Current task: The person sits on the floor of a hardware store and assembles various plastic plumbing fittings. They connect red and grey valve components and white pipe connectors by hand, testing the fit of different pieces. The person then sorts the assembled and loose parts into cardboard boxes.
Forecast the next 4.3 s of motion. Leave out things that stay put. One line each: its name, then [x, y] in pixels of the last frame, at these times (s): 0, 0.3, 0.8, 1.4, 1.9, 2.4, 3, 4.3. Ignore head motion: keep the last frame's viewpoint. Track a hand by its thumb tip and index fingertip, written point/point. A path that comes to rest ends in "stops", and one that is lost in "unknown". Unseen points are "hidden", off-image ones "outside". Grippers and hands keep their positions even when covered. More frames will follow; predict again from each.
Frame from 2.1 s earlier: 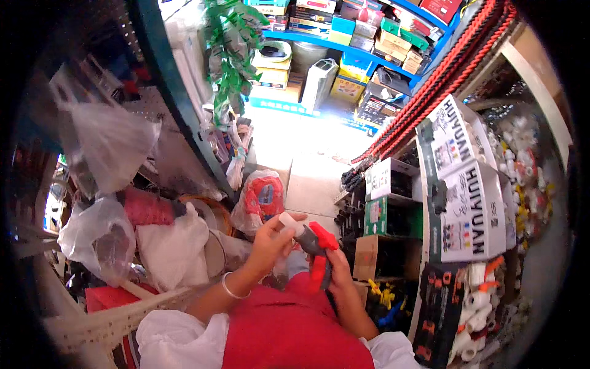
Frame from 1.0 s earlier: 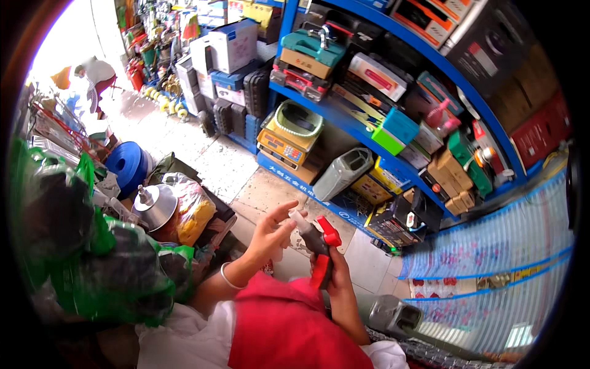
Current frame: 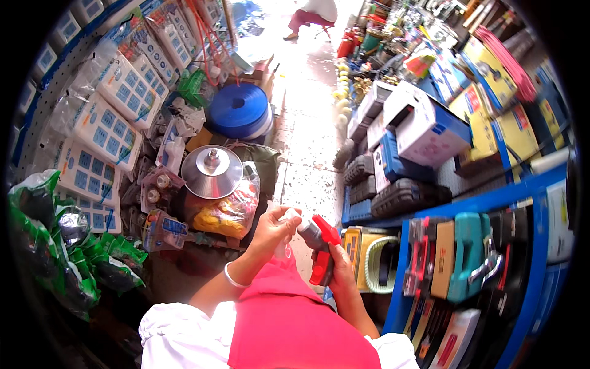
grey red-handled valve with short white nozzle: [312, 232] [334, 162] [335, 89] [343, 43] [344, 20] [328, 7] outside outside
grey red-handled valve with long white connector: [322, 268] [346, 199] [346, 114] [356, 59] [350, 31] [338, 15] [333, 1] outside
left hand: [298, 220]/[301, 210] [320, 147]/[325, 137] [326, 75]/[326, 76] [335, 30]/[333, 32] [334, 12]/[336, 15] outside/[322, 2] outside outside
right hand: [336, 239]/[320, 240] [352, 172]/[336, 179] [351, 94]/[339, 103] [353, 47]/[345, 53] [353, 23]/[346, 27] [335, 10]/[329, 12] outside outside

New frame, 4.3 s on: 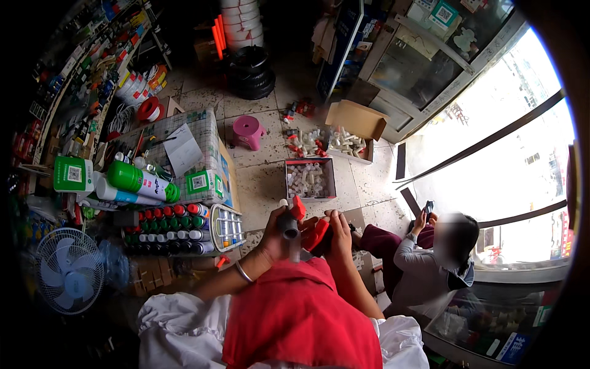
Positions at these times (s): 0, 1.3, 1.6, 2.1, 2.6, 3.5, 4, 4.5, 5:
grey red-handled valve with short white nozzle: [289, 224] [336, 184] [363, 187] [367, 186] [370, 171] [256, 90] [226, 68] [245, 58] [288, 25]
grey red-handled valve with long white connector: [319, 237] [353, 166] [368, 166] [373, 162] [375, 158] [273, 85] [239, 66] [260, 49] [300, 35]
left hand: [282, 205]/[299, 215] [329, 177]/[337, 165] [370, 190]/[357, 159] [376, 188]/[361, 160] [384, 170]/[367, 155] [259, 86]/[261, 85] [228, 66]/[228, 63] [244, 55]/[247, 56] [292, 23]/[298, 32]
right hand: [337, 212]/[327, 212] [377, 193]/[386, 182] [388, 197]/[398, 186] [401, 179]/[395, 176] [400, 179]/[394, 182] [304, 95]/[300, 107] [264, 69]/[264, 80] [277, 54]/[281, 50] [304, 44]/[299, 49]

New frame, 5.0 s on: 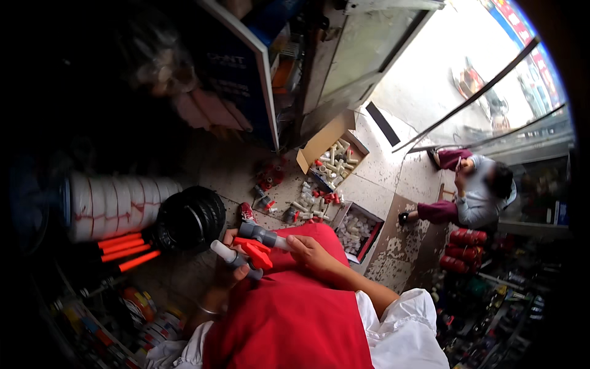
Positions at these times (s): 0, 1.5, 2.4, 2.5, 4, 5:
grey red-handled valve with short white nozzle: [240, 263] [282, 211] [271, 224] [269, 226] [275, 220] [285, 231]
grey red-handled valve with long white connector: [259, 235] [296, 204] [284, 221] [284, 223] [287, 218] [295, 220]
left hand: [250, 267]/[247, 234] [285, 211]/[288, 213] [273, 226]/[275, 223] [272, 228]/[275, 223] [279, 219]/[280, 220] [272, 242]/[276, 235]
right hand: [285, 240]/[287, 248] [290, 230]/[297, 232] [284, 231]/[289, 235] [283, 232]/[286, 239] [282, 230]/[285, 231] [291, 231]/[292, 231]

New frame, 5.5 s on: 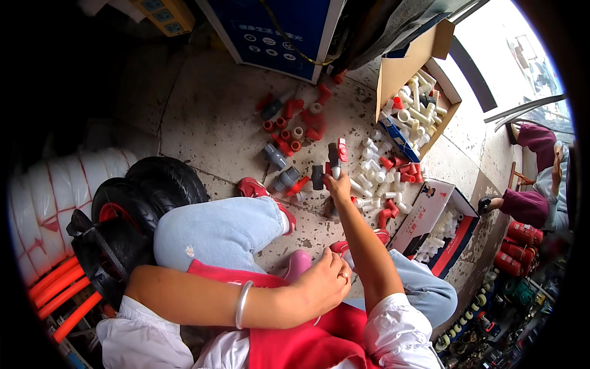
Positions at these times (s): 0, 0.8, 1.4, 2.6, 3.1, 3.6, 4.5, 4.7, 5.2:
grey red-handled valve with short white nozzle: [319, 176] [310, 157] stops
grey red-handled valve with long white connector: [336, 156] [335, 141] stops
grey ball valve with red lever: [288, 180] [288, 180] [288, 180] [288, 180] [288, 180] [288, 180] [310, 200] [326, 224] [346, 210]
small white pipe connector: [301, 196] [315, 200] [288, 153] [297, 161] [310, 173] [326, 188] [326, 188] [326, 188] hidden
left hand: [333, 289]/[344, 268] [332, 293]/[341, 272] [331, 290]/[341, 272] [329, 294]/[333, 276] [328, 294]/[333, 276] [335, 286]/[338, 267] [338, 250]/[348, 231] [318, 233]/[330, 202] [349, 195]/[341, 188]
right hand: [325, 174]/[331, 172] [310, 209]/[313, 209] [321, 200]/[323, 198] [291, 179]/[289, 166] [312, 199]/[314, 184] [295, 195]/[291, 173] [324, 194]/[312, 194] [325, 199]/[303, 199] [300, 171]/[299, 168]

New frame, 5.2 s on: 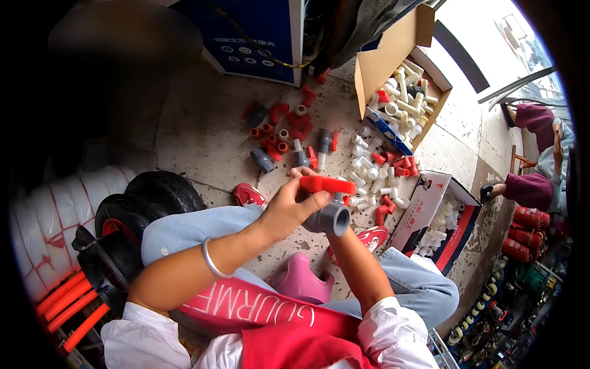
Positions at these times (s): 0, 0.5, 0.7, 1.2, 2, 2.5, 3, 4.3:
grey ball valve with red lever: [323, 211] [315, 210] [314, 202] [341, 215] [334, 211] [330, 213] [331, 211] [324, 230]
orange threaded hose adapter: hidden [284, 161] [349, 177] [395, 231] [389, 230] [388, 231] [383, 229] [355, 254]
left hand: [327, 196]/[324, 189] [313, 191]/[312, 185] [311, 187]/[309, 181] [351, 203]/[339, 189] [355, 222]/[339, 190] [348, 208]/[337, 193] [355, 221]/[338, 188] [344, 225]/[330, 207]
right hand: [289, 175]/[288, 172] [291, 165]/[293, 157] [353, 186]/[350, 171] [395, 239]/[400, 217] [387, 234]/[388, 222] [382, 239]/[387, 221] [385, 229]/[379, 230] [341, 261]/[357, 249]

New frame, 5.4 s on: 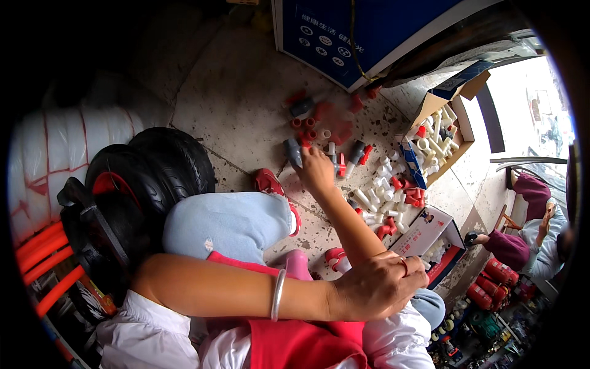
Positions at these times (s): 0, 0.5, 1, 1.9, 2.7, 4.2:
large grey ball valve with red handle: [294, 153] [280, 156] [416, 202] [414, 254] [395, 232] [394, 237]
red threaded hose adapter: hidden hidden hidden [309, 139] [430, 257] [418, 255]
left hand: [408, 294]/[419, 281] [413, 284]/[426, 273] [412, 189]/[405, 191] [417, 238]/[408, 232] [391, 210]/[387, 216] [397, 231]/[388, 216]
right hand: [297, 165]/[305, 153] [269, 165]/[269, 159] [461, 215]/[449, 212] [309, 142]/[313, 131] [432, 268]/[446, 251] [432, 258]/[421, 257]

